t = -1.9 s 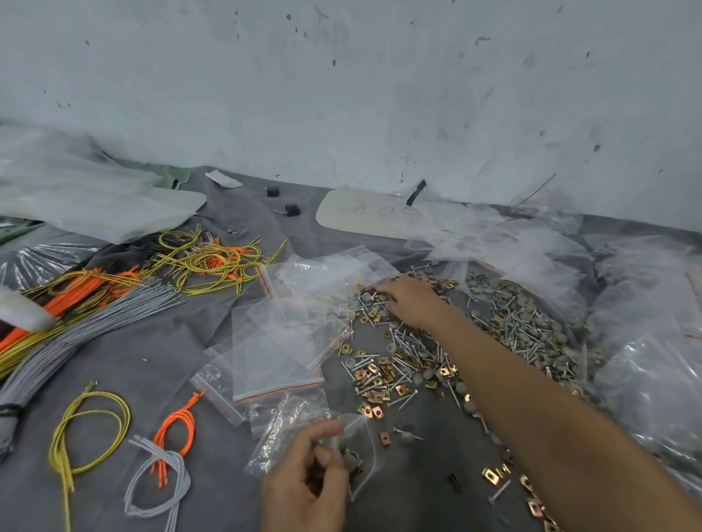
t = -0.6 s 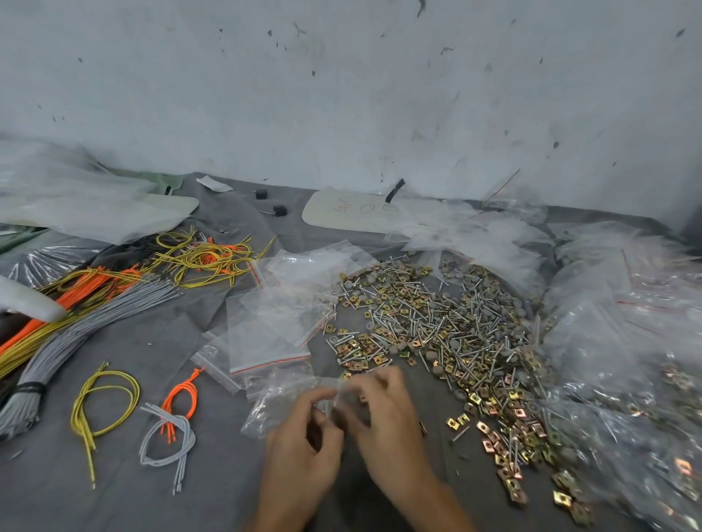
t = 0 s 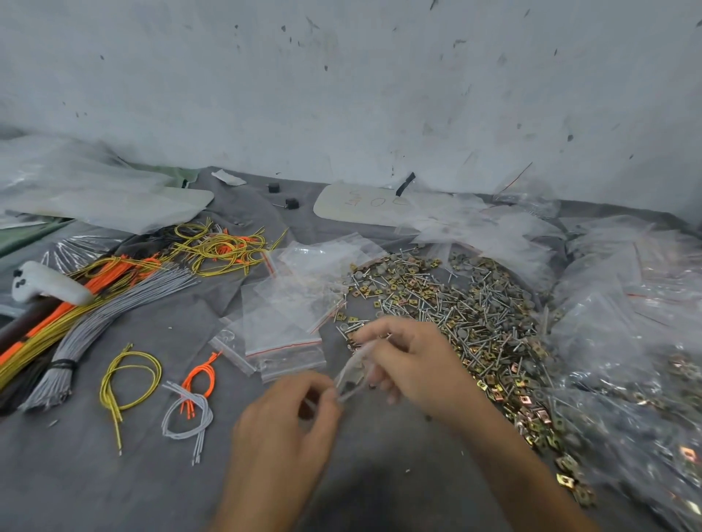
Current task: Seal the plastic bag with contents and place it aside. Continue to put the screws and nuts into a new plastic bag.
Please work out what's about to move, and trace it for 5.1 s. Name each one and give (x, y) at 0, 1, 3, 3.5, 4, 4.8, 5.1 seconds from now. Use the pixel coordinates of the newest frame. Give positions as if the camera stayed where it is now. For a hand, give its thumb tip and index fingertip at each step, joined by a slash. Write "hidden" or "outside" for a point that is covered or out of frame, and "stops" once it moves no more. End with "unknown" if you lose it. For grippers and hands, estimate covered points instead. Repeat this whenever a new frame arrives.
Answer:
clear zip bag with screws and nuts: (346, 381) (426, 415) hidden hidden hidden hidden hidden
clear zip bag: (291, 353) (291, 353) (291, 353) hidden hidden (319, 398) (332, 392)
left hand: (338, 397)/(336, 398) (419, 369)/(418, 376) unknown
right hand: (373, 348)/(356, 342) (427, 373)/(433, 371) unknown

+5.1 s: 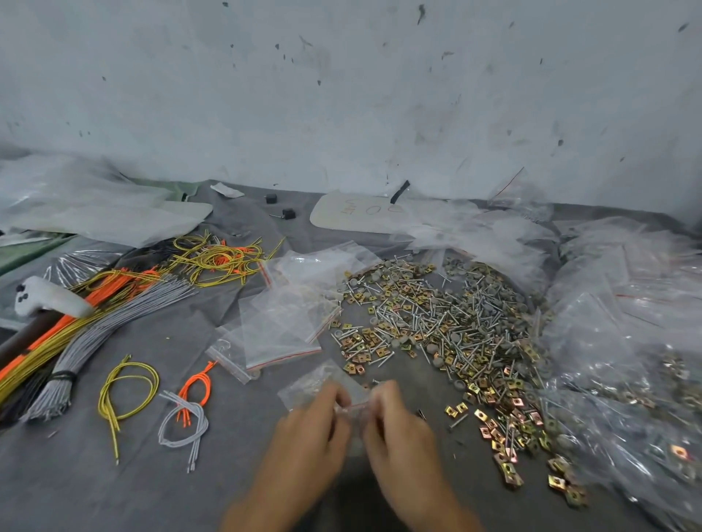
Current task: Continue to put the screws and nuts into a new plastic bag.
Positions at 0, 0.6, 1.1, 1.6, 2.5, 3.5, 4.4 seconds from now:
clear zip bag: (324, 397) (326, 388) (308, 390) (306, 391) (308, 392) (315, 393) (315, 393)
left hand: (346, 415)/(348, 406) (338, 417)/(351, 384) (327, 399)/(336, 389) (338, 407)/(348, 382) (340, 406)/(347, 381) (348, 408)/(353, 385) (348, 410)/(355, 382)
right hand: (362, 415)/(369, 412) (353, 418)/(339, 388) (383, 374)/(376, 368) (390, 385)/(394, 386) (396, 388)/(400, 390) (383, 399)/(376, 395) (432, 367)/(436, 367)

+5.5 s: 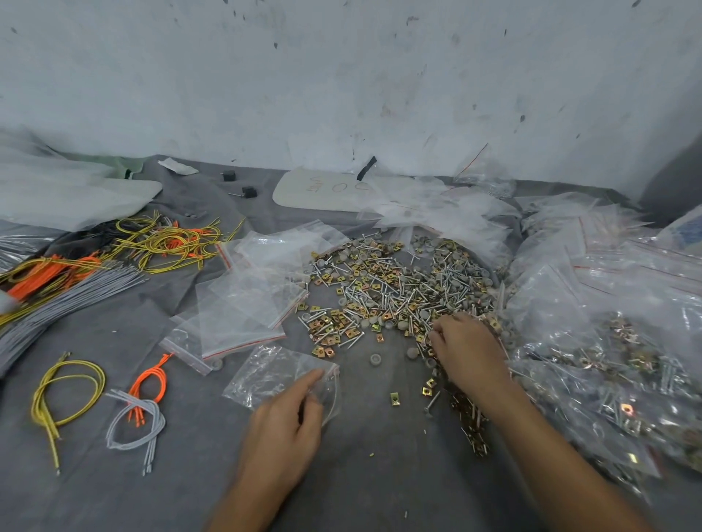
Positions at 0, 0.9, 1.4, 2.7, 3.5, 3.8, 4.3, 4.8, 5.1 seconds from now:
right hand: (433, 330)/(435, 334) (325, 392)/(327, 387) (360, 363)/(354, 360) (418, 326)/(423, 337) (320, 384)/(319, 390) (318, 386)/(316, 387) (321, 387)/(318, 391) (329, 394)/(307, 381) (414, 337)/(403, 329)

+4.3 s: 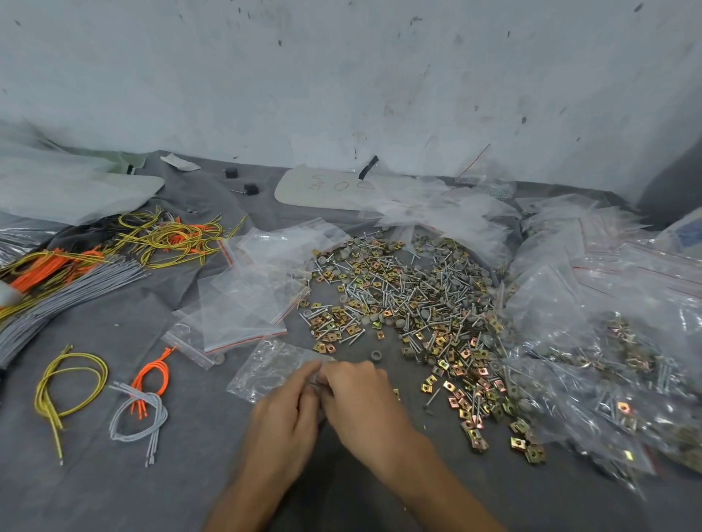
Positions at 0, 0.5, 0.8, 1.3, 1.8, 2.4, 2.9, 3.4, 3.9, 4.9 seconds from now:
round grey cap: (407, 352) (407, 352) (407, 352) (397, 364) (387, 376) (387, 373) hidden hidden hidden hidden
right hand: (323, 381)/(320, 386) (331, 389)/(310, 376) (415, 334)/(404, 327) (407, 345)/(410, 347) (384, 371)/(383, 374) (394, 349)/(399, 352) (332, 405)/(339, 402) (363, 354)/(363, 352) (381, 355)/(383, 355) (402, 321)/(397, 320)

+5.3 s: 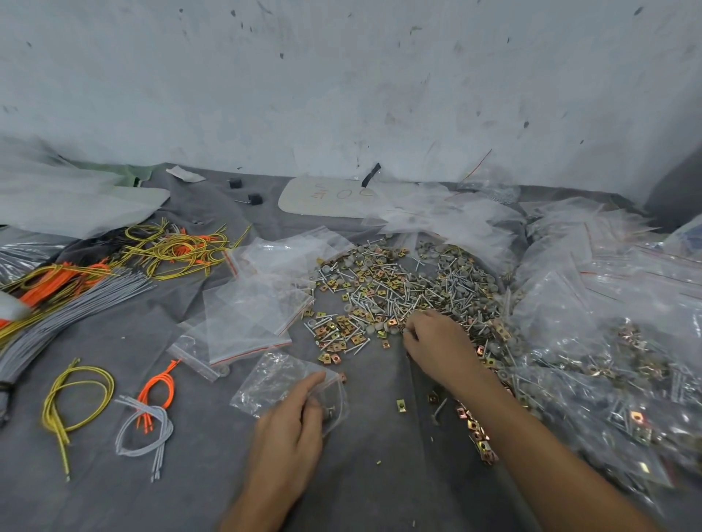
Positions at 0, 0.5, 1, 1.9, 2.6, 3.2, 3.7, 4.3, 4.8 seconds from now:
clear zip bag: (288, 389) (288, 390) (285, 389) (285, 387) (285, 382) (287, 372) (283, 375) (280, 382) (286, 384)
left hand: (312, 400)/(325, 373) (312, 400)/(326, 372) (312, 403)/(325, 372) (314, 405)/(327, 375) (311, 400)/(326, 372) (315, 375)/(326, 353) (314, 381)/(320, 350) (310, 385)/(315, 350) (312, 378)/(317, 355)
right hand: (407, 326)/(412, 331) (402, 345)/(404, 346) (331, 407)/(333, 403) (355, 258)/(352, 261) (359, 252)/(364, 265) (362, 345)/(355, 343) (329, 379)/(320, 373) (323, 388)/(320, 377) (326, 397)/(322, 405)

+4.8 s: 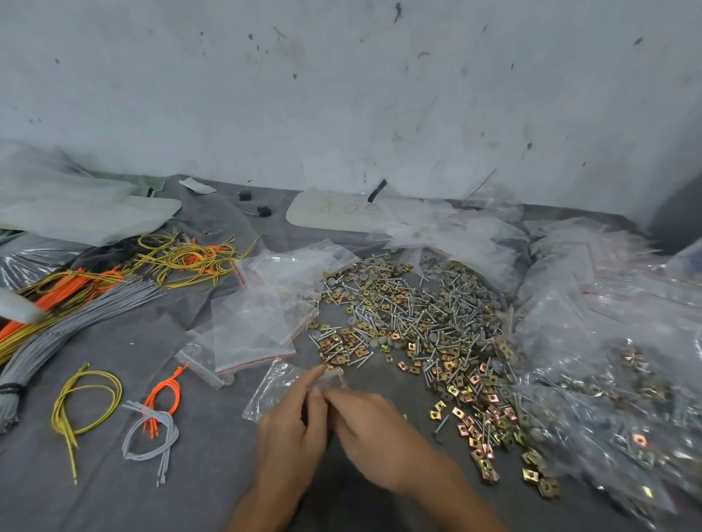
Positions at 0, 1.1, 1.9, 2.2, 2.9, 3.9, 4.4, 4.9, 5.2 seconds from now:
left hand: (316, 388)/(322, 366) (323, 396)/(334, 372) (319, 400)/(328, 365) (327, 404)/(330, 370) (314, 395)/(324, 371) (298, 388)/(311, 370) (313, 398)/(327, 374) stops
right hand: (330, 408)/(326, 416) (372, 270)/(369, 271) (333, 405)/(332, 396) (345, 403)/(342, 400) (402, 373)/(399, 369) (369, 393)/(362, 382) (332, 407)/(323, 393) (379, 354)/(387, 351) (400, 348)/(392, 350)

